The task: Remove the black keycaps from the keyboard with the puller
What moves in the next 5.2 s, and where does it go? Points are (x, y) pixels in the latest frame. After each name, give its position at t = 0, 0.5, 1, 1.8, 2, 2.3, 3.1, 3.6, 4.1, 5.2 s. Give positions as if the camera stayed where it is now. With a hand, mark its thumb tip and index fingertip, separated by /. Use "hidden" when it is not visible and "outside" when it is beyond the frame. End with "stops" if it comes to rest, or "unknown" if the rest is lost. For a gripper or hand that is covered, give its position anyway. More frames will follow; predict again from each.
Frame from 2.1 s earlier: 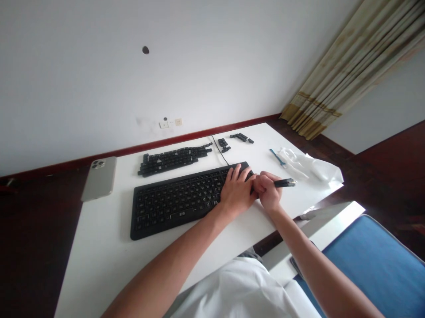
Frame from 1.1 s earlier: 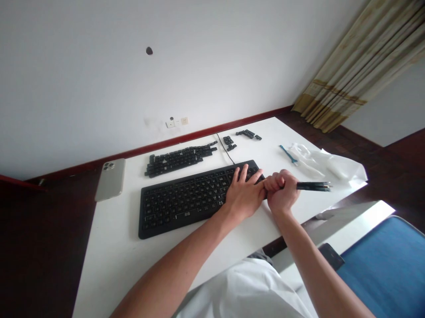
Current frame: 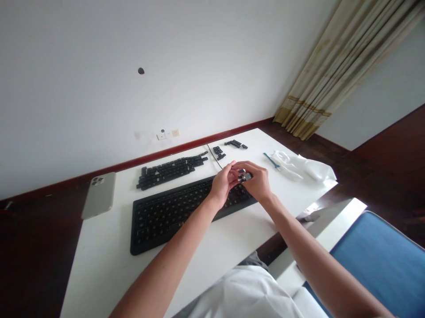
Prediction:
black keycap puller: (246, 177) (246, 152) (246, 149) (244, 150) (252, 146) (252, 146) (258, 142) (260, 156) (255, 157) (252, 171)
black keycap: (240, 172) hidden hidden hidden (245, 147) (245, 147) hidden hidden hidden hidden
left hand: (231, 163)/(237, 161) (240, 180)/(243, 172) (238, 180)/(242, 174) (237, 180)/(243, 175) (237, 180)/(243, 174) (232, 174)/(238, 169) (237, 183)/(234, 173) (246, 203)/(237, 182) (246, 202)/(240, 182) (238, 189)/(238, 183)
right hand: (239, 173)/(232, 170) (245, 152)/(243, 151) (245, 150)/(242, 149) (247, 151)/(241, 147) (253, 147)/(248, 144) (256, 148)/(251, 144) (249, 141)/(248, 148) (250, 147)/(256, 164) (245, 150)/(250, 167) (239, 163)/(243, 179)

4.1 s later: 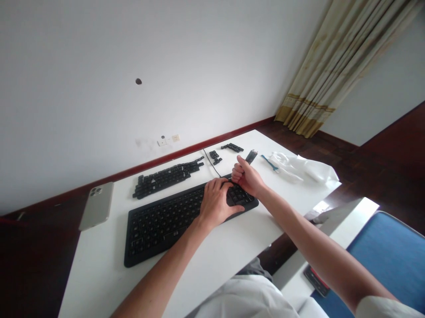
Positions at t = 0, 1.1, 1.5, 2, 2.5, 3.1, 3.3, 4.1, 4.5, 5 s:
black keycap puller: (248, 162) (245, 176) (246, 178) (249, 182) (247, 177) (234, 179) (242, 163) (225, 150) (226, 147) (252, 149)
black keycap: hidden hidden hidden hidden (227, 176) (223, 172) hidden hidden hidden (220, 149)
left hand: (242, 208)/(235, 187) (234, 195)/(233, 188) (235, 186)/(232, 191) (232, 184)/(232, 189) (226, 174)/(223, 174) (218, 169)/(217, 168) (219, 174)/(218, 168) (223, 182)/(227, 177) (223, 182)/(227, 177) (219, 183)/(226, 179)
right hand: (237, 155)/(244, 171) (231, 169)/(237, 184) (232, 169)/(239, 186) (234, 175)/(240, 189) (232, 169)/(237, 172) (227, 174)/(225, 174) (237, 166)/(236, 163) (229, 151)/(226, 150) (228, 148)/(229, 149) (241, 144)/(241, 152)

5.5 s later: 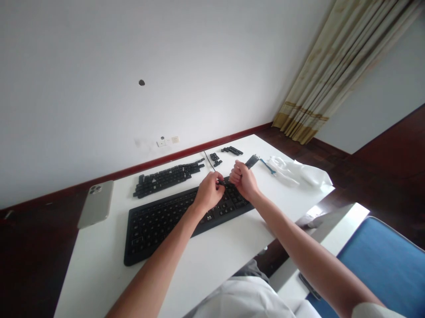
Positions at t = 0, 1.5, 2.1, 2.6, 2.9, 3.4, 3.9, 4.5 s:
black keycap puller: (247, 166) (249, 182) (232, 186) (237, 162) (227, 158) (223, 152) (243, 144) (252, 172)
left hand: (219, 187)/(224, 183) (231, 189)/(230, 192) (221, 173)/(222, 176) (219, 175)/(220, 173) (218, 178)/(221, 176) (218, 179)/(221, 177) (218, 180)/(222, 178) (228, 195)/(230, 196)
right hand: (234, 161)/(242, 174) (234, 174)/(240, 190) (223, 181)/(223, 180) (234, 166)/(232, 163) (229, 161)/(228, 160) (227, 153)/(224, 155) (235, 145)/(236, 151) (239, 166)/(245, 180)

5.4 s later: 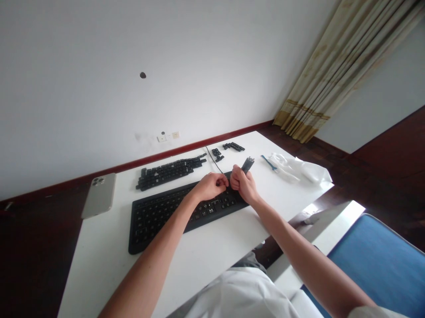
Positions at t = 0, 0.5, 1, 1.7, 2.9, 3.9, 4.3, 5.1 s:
black keycap puller: (244, 169) (245, 182) (253, 188) (235, 181) (227, 147) (229, 146) (227, 147) (258, 162)
left hand: (223, 188)/(230, 189) (235, 190)/(232, 192) (236, 186)/(235, 189) (224, 169)/(227, 171) (223, 177)/(227, 175) (225, 181)/(231, 181) (224, 180)/(230, 179) (233, 187)/(233, 184)
right hand: (233, 165)/(239, 180) (233, 174)/(239, 191) (239, 176)/(242, 192) (231, 176)/(227, 174) (228, 149)/(229, 148) (231, 149)/(229, 149) (227, 150)/(227, 149) (247, 155)/(250, 169)

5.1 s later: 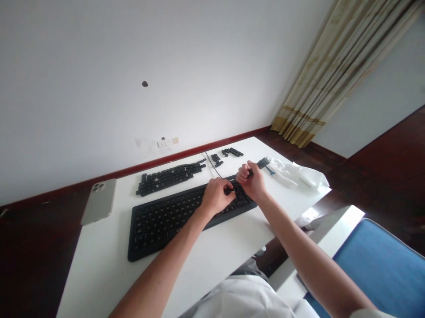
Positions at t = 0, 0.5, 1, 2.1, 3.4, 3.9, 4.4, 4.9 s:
black keycap puller: (256, 168) (257, 173) (255, 173) (257, 187) (244, 161) (230, 153) (248, 152) (266, 178)
left hand: (232, 192)/(233, 190) (231, 196)/(236, 193) (230, 195)/(236, 193) (236, 192)/(237, 193) (225, 184)/(228, 181) (224, 186)/(228, 182) (226, 187)/(230, 184) (238, 209)/(236, 198)
right hand: (246, 161)/(249, 174) (247, 165)/(249, 180) (244, 166)/(248, 181) (243, 178)/(248, 193) (239, 165)/(240, 165) (232, 156)/(231, 155) (238, 152)/(241, 160) (257, 167)/(256, 184)

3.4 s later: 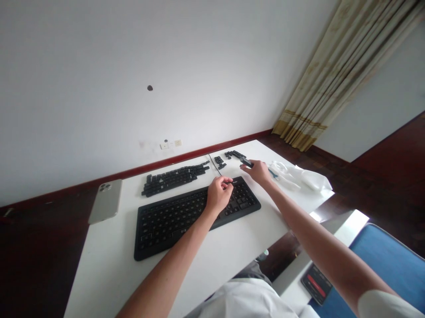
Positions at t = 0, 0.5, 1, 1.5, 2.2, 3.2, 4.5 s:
black keycap puller: (248, 163) (233, 155) (252, 154) (270, 180) (258, 180) (258, 198) (243, 178)
left hand: (229, 185)/(232, 182) (228, 187)/(232, 184) (230, 189)/(234, 186) (243, 211)/(241, 199) (243, 212)/(241, 201) (239, 201)/(240, 201) (228, 187)/(228, 185)
right hand: (242, 167)/(243, 167) (235, 158)/(235, 157) (242, 154)/(245, 162) (262, 169)/(260, 186) (250, 172)/(250, 188) (245, 189)/(250, 205) (237, 178)/(235, 173)

